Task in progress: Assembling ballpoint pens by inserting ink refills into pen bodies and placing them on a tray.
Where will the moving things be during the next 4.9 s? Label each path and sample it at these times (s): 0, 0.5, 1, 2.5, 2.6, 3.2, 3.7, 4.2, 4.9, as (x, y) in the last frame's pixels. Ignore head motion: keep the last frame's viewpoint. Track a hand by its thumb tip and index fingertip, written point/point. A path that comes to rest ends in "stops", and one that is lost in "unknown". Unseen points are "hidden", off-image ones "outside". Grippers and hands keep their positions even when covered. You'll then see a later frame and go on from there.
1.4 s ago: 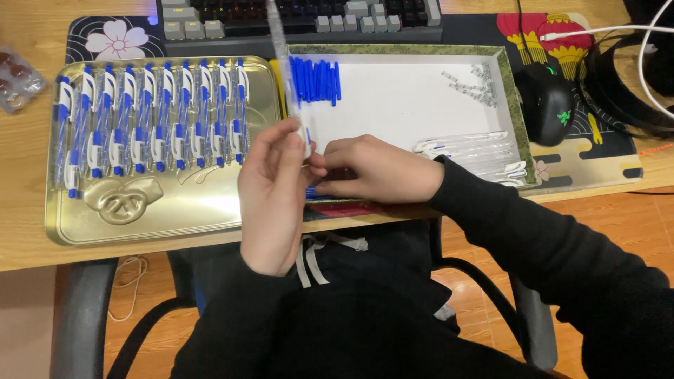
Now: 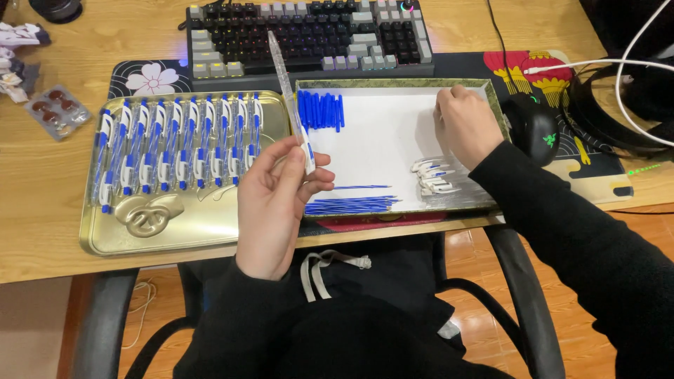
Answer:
clear pen barrel with white clip: (292, 103) (323, 169) (333, 181) (319, 174) (319, 176) (304, 173) (302, 176) (318, 180) (342, 183)
blue ink refill: hidden hidden hidden hidden (348, 200) (345, 146) (363, 156) (400, 127) (387, 152)
small metal spring: hidden (458, 99) (357, 156) hidden hidden hidden hidden hidden hidden
left hand: (298, 153)/(303, 141) (272, 140)/(297, 140) (351, 178)/(354, 160) (337, 172)/(338, 159) (338, 173)/(339, 161) (320, 171)/(324, 162) (325, 167)/(331, 164) (341, 170)/(352, 157) (363, 179)/(367, 167)
right hand: (444, 111)/(446, 112) (454, 94)/(450, 87) (365, 160)/(360, 155) (358, 199)/(358, 181) (361, 207)/(363, 201) (390, 145)/(377, 148) (401, 141)/(389, 143) (396, 156)/(391, 158) (374, 177)/(358, 143)

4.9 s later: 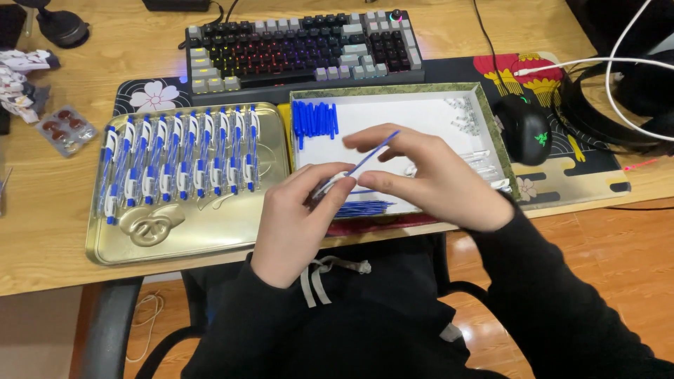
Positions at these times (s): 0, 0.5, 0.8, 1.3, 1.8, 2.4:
clear pen barrel with white clip: (330, 185) (314, 182) (320, 185) (326, 190) (322, 190) (319, 188)
left hand: (349, 181)/(354, 169) (333, 175)/(341, 169) (340, 180)/(347, 173) (347, 187)/(352, 183) (341, 185)/(349, 181) (337, 183)/(346, 178)
right hand: (359, 179)/(344, 146) (519, 126)/(536, 101) (510, 133)/(533, 96) (511, 133)/(528, 103) (511, 131)/(526, 102) (414, 176)/(409, 160)

